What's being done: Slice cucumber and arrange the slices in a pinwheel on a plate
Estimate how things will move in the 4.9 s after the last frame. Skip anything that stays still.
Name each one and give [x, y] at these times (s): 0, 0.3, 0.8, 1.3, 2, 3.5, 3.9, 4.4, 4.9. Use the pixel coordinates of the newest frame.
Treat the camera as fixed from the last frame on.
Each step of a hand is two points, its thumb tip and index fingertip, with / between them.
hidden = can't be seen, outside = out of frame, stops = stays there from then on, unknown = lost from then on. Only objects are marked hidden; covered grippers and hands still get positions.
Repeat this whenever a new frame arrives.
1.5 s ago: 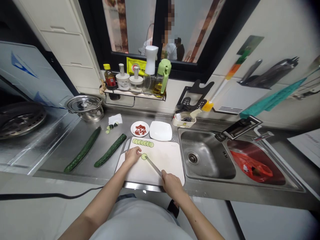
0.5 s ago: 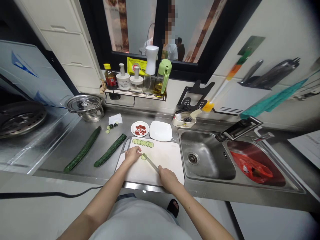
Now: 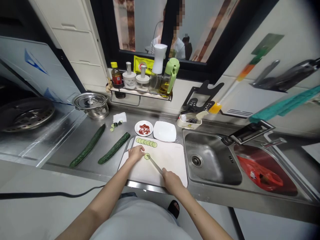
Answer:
kitchen knife: [158, 169] [158, 167] [157, 165] [158, 166] [157, 165] [173, 168] stops
cucumber slice: [147, 157] [147, 157] [147, 157] [147, 157] [147, 157] [140, 147] [138, 146] stops
left hand: [144, 153]/[143, 151] [144, 153]/[143, 151] [144, 153]/[143, 150] [144, 153]/[144, 150] [144, 153]/[143, 150] [137, 145]/[139, 145] [135, 144]/[136, 144] [152, 145]/[152, 142] [153, 144]/[155, 144]
right hand: [167, 176]/[163, 174] [166, 174]/[162, 172] [166, 173]/[162, 170] [167, 172]/[164, 172] [166, 171]/[162, 170] [176, 172]/[174, 174] stops

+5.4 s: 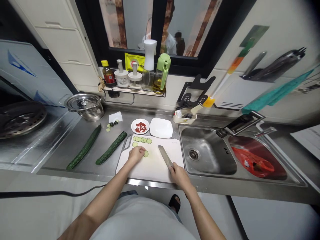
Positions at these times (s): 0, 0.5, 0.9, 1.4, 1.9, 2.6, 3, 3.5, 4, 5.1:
kitchen knife: [168, 162] [159, 168] [159, 167] [158, 166] [157, 164] [157, 164] [157, 165] [156, 162] [155, 160] [166, 159]
right hand: [171, 167]/[171, 169] [165, 173]/[165, 174] [166, 172]/[165, 174] [167, 172]/[164, 172] [165, 170]/[162, 170] [164, 170]/[162, 170] [165, 170]/[162, 170] [164, 167]/[161, 166] [163, 165]/[161, 164] [170, 164]/[170, 164]

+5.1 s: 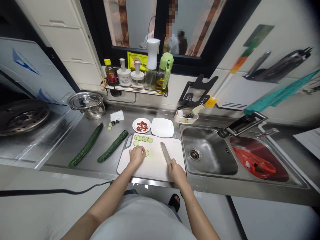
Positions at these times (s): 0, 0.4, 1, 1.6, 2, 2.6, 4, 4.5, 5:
kitchen knife: [167, 159] [167, 158] [167, 158] [166, 158] [167, 158] [167, 158] [166, 158] [167, 159] [163, 166]
cucumber slice: [147, 153] [147, 153] [147, 153] [138, 145] [137, 145] hidden [135, 145] stops
cucumber slice: [150, 140] [150, 140] [150, 140] [150, 140] [150, 140] [150, 140] [148, 153] stops
left hand: [144, 152]/[144, 151] [145, 152]/[144, 151] [143, 152]/[145, 151] [135, 145]/[137, 144] [134, 144]/[135, 143] [145, 142]/[145, 140] [148, 150]/[150, 152] [148, 147]/[149, 148] [145, 151]/[145, 151]
right hand: [171, 164]/[171, 164] [170, 164]/[170, 164] [170, 164]/[169, 164] [170, 164]/[169, 163] [170, 163]/[169, 164] [170, 164]/[169, 164] [170, 164]/[169, 164] [170, 164]/[169, 163] [169, 172]/[167, 172]

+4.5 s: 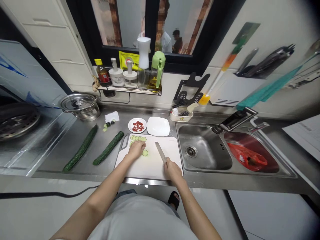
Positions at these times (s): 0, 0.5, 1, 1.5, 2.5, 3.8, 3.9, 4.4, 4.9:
kitchen knife: [163, 157] [159, 164] [159, 166] [158, 165] [158, 165] [156, 160] stops
right hand: [167, 162]/[166, 162] [166, 170]/[164, 170] [166, 172]/[164, 171] [166, 172]/[163, 171] [165, 171]/[162, 170] [164, 166]/[161, 165] stops

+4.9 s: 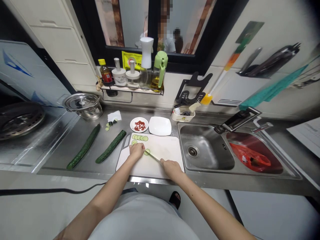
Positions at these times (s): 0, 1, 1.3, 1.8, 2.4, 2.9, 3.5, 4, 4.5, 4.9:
kitchen knife: [158, 160] [164, 164] [167, 159] stops
cucumber slice: [147, 152] [147, 152] [147, 152] [148, 152] [138, 148] [134, 148] hidden hidden hidden [134, 146]
cucumber slice: [146, 139] [146, 139] [146, 139] [146, 139] [146, 139] [146, 139] [146, 139] [146, 139] [147, 150] [149, 151]
left hand: [143, 149]/[144, 149] [143, 149]/[144, 150] [144, 149]/[145, 148] [145, 149]/[146, 150] [134, 147]/[135, 146] [131, 146]/[132, 146] [143, 140]/[143, 137] [144, 137]/[146, 137] [145, 148]/[146, 147] [149, 149]/[152, 152]
right hand: [166, 164]/[162, 163] [169, 169]/[168, 169] [169, 163]/[168, 163] stops

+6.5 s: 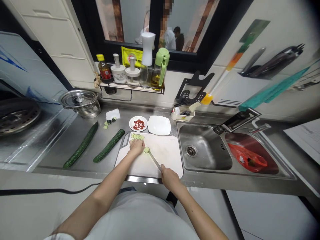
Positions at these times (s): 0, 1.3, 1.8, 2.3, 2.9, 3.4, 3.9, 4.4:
kitchen knife: [158, 165] [158, 163] [156, 162] [157, 163] [156, 161] [156, 158] [160, 161] [166, 159]
right hand: [164, 173]/[161, 169] [164, 171]/[160, 168] [161, 168]/[159, 165] [163, 170]/[160, 168] [162, 167]/[159, 165] [164, 164]/[161, 162] [166, 164]/[164, 164] [169, 163]/[168, 164]

